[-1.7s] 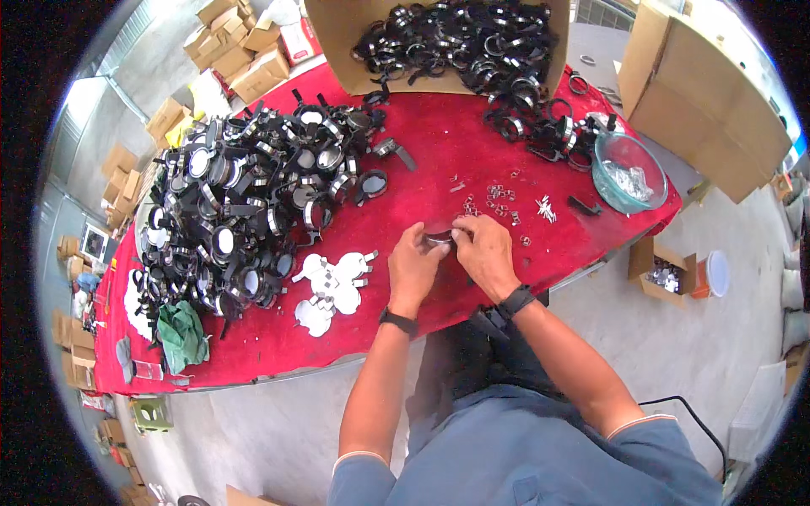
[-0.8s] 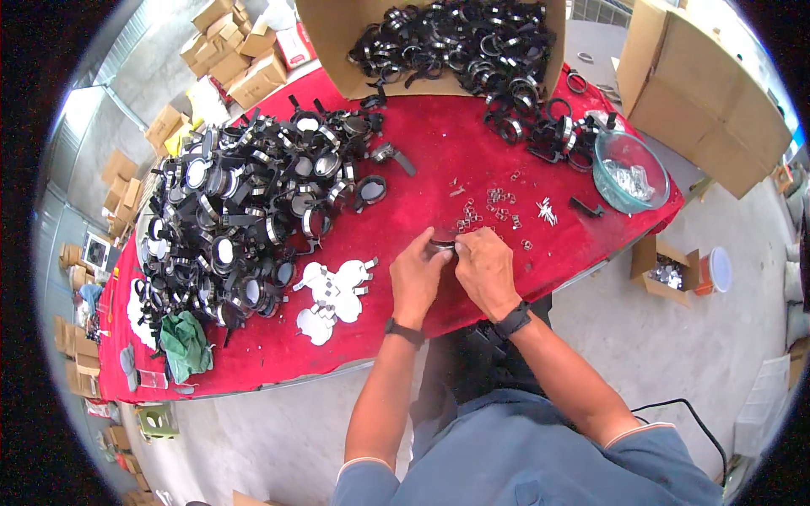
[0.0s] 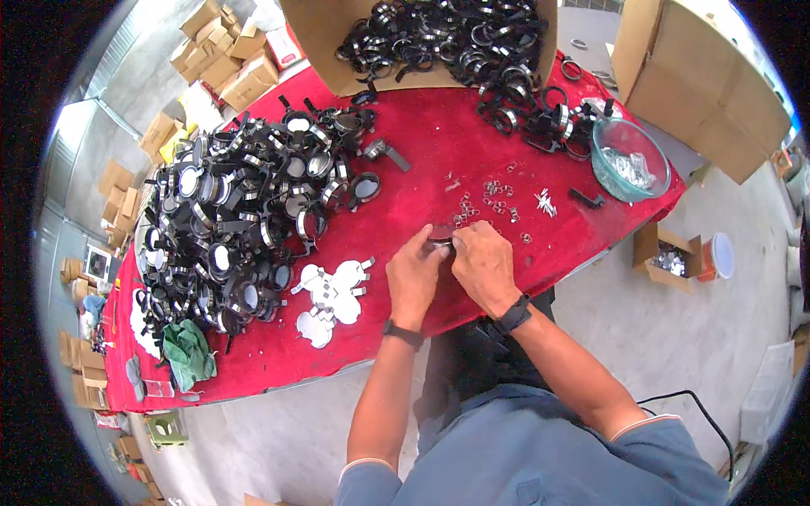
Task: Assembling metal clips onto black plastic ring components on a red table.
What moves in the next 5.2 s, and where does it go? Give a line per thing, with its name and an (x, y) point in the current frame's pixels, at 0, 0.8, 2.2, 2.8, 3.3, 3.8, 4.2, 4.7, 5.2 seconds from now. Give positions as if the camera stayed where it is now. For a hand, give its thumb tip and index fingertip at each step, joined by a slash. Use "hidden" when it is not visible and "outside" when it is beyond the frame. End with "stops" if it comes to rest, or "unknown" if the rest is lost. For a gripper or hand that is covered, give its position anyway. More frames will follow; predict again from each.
black plastic ring with handle and steel band: (439, 242) (411, 245) (424, 242) stops
round metal lid with tab: (440, 239) (409, 242) (424, 240) stops
small metal spring clip: hidden hidden (467, 249) (431, 250) (426, 252) (427, 251) hidden hidden hidden
left hand: (442, 251)/(427, 227) (404, 266)/(400, 244) (435, 274)/(420, 240) (423, 258)/(425, 237) (422, 256)/(423, 236) stops
right hand: (459, 243)/(459, 242) (417, 240)/(421, 252) (473, 251)/(468, 246) (442, 253)/(435, 249) (440, 256)/(432, 253) (444, 256)/(437, 248) (561, 201)/(559, 194) (548, 187)/(549, 186) (542, 194)/(544, 195)

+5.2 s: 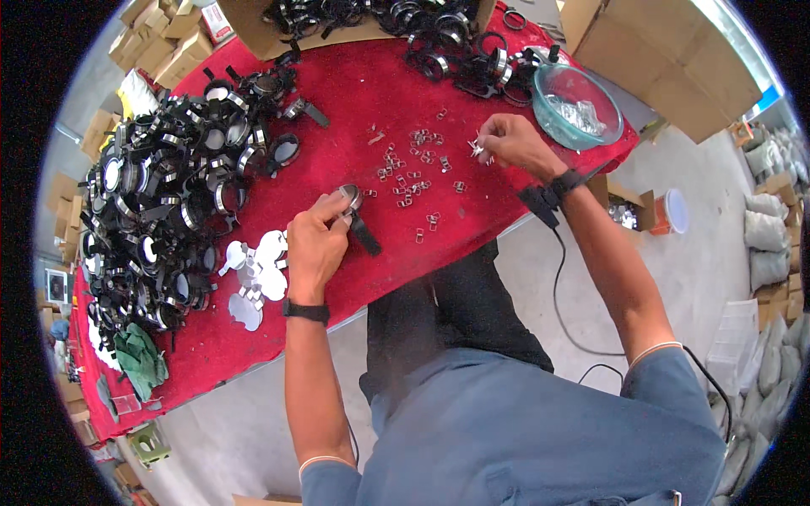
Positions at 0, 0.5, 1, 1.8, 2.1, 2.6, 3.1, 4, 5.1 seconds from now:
thin metal hinge pin: (480, 144) (390, 214) (367, 200) (355, 210) (354, 210) (349, 210) hidden hidden hidden
right hand: (479, 142)/(482, 144) (390, 214)/(391, 220) (372, 200)/(370, 202) (358, 207)/(358, 212) (358, 205)/(358, 208) (355, 205)/(356, 208) (364, 219)/(356, 202) (356, 207)/(356, 208) (363, 206)/(365, 208)

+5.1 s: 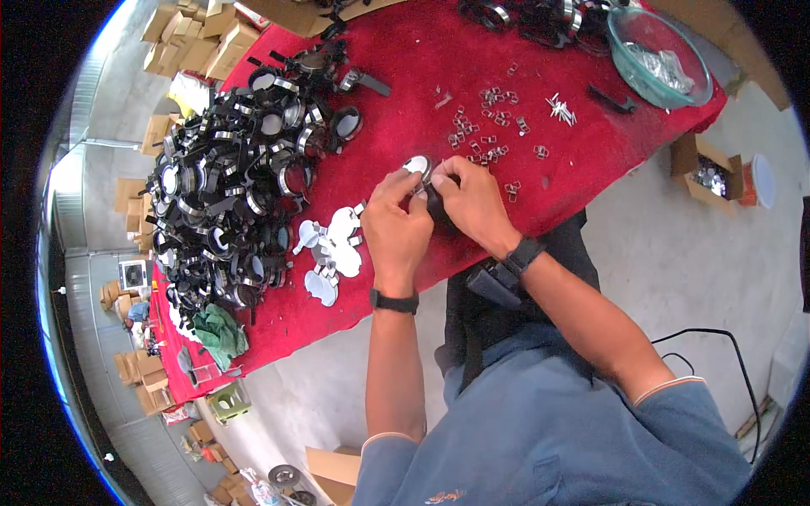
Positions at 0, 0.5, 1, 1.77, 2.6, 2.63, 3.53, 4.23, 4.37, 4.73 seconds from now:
left hand: (416, 195)/(414, 175) (422, 213)/(420, 187) (424, 217)/(421, 185) (427, 209)/(426, 185) (416, 215)/(416, 182) (415, 215)/(415, 182) (414, 212)/(415, 181) (416, 209)/(414, 181) stops
right hand: (436, 177)/(438, 179) (440, 194)/(439, 183) (446, 202)/(443, 193) (446, 197)/(444, 190) (443, 187)/(446, 181) (442, 186)/(445, 180) (439, 185)/(441, 182) (439, 186)/(442, 180) (441, 182)/(443, 177) (437, 189)/(432, 179)

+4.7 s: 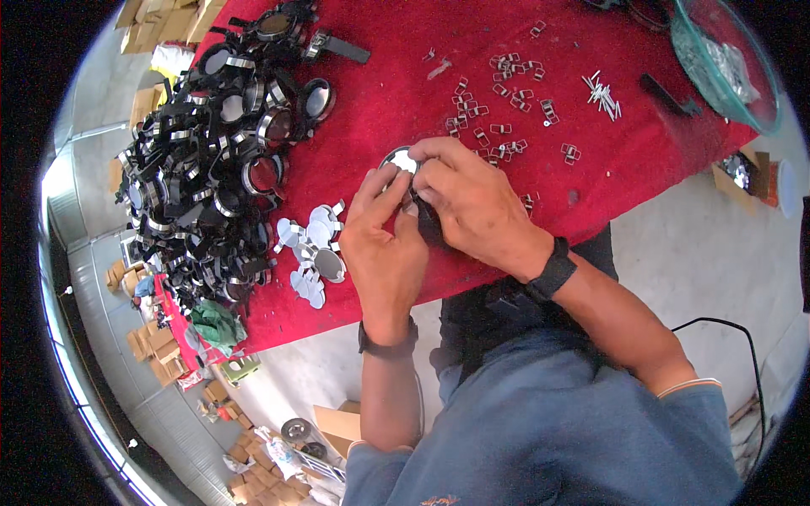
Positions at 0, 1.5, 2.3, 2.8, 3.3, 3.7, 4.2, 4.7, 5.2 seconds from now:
black plastic ring with handle and steel band: (401, 168) (421, 154) (420, 157) (196, 112) hidden hidden hidden hidden hidden
round metal lid with tab: (401, 164) (417, 149) (416, 152) (195, 111) hidden hidden hidden hidden hidden
black plastic ring with handle and steel band: hidden outside outside outside outside outside (421, 113) (448, 154) (436, 157)
loose black plastic handle piece: (670, 96) hidden hidden (625, 69) (662, 93) stops
left hand: (406, 208)/(403, 173) (457, 192)/(421, 143) (461, 189)/(426, 148) (249, 135)/(209, 115) (416, 3)/outside outside (394, 105)/(410, 116) (316, 229)/(310, 213) (276, 237)/(273, 225)
right hand: (428, 191)/(423, 179) (451, 133)/(448, 117) (445, 171)/(452, 157) (628, 82)/(625, 63) (640, 106)/(641, 93) (632, 110)/(637, 101) (570, 141)/(584, 102) (468, 208)/(479, 175) (460, 209)/(474, 174)

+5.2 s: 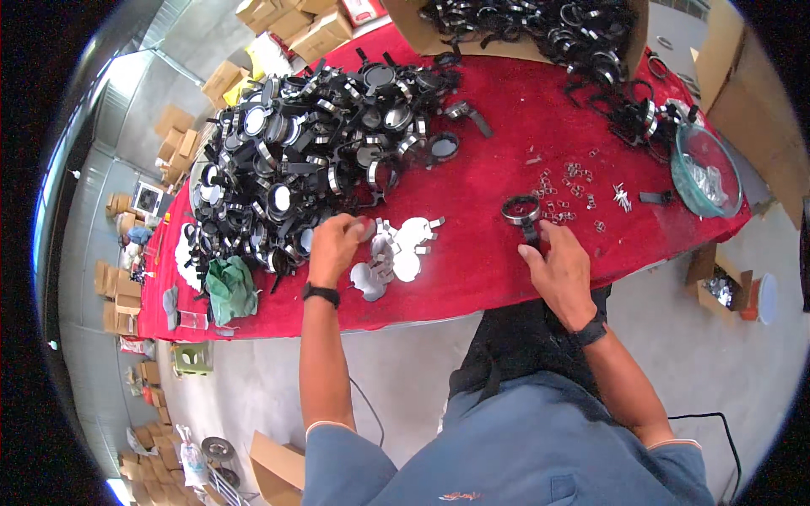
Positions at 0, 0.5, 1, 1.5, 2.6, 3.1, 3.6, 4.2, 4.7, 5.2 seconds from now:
black plastic ring with handle and steel band: (521, 209) (522, 209) (522, 209) (516, 210) (511, 216) stops
round metal lid with tab: (364, 229) (487, 220) (538, 195) (518, 205) (510, 212) stops
small metal spring clip: hidden hidden hidden hidden hidden hidden hidden (586, 152) (544, 216) (516, 229)
left hand: (359, 229)/(357, 221) (478, 223)/(478, 215) (482, 215)/(475, 186) (515, 221)/(500, 193) (497, 229)/(496, 209) (500, 251)/(496, 212) (506, 258)/(503, 221) (510, 256)/(501, 221) (512, 252)/(504, 217) (506, 246)/(504, 217)
right hand: (528, 245)/(541, 226) (509, 249)/(513, 228) (558, 204)/(559, 196) (534, 213)/(534, 209) (519, 207)/(527, 217) (511, 213)/(518, 216) (591, 153)/(594, 150) (589, 147)/(591, 149) (553, 210)/(547, 207) (530, 235)/(520, 232)

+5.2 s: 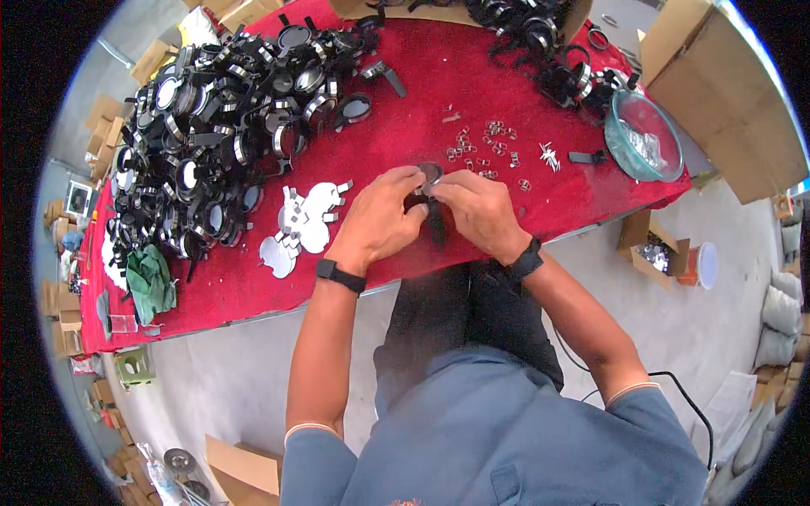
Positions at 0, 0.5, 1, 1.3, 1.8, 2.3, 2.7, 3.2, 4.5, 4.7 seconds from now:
thin metal hinge pin: hidden hidden hidden hidden hidden (484, 173) (421, 193) stops
left hand: (421, 209)/(418, 178) (421, 197)/(421, 179) (414, 199)/(415, 179) stops
right hand: (447, 196)/(435, 192) (443, 194)/(435, 188) (550, 171)/(550, 162) (558, 151)/(555, 145) (553, 142)/(552, 140) (485, 169)/(480, 166) (437, 197)/(426, 192) (434, 197)/(425, 192) (430, 189)/(432, 191) (430, 192)/(430, 192)

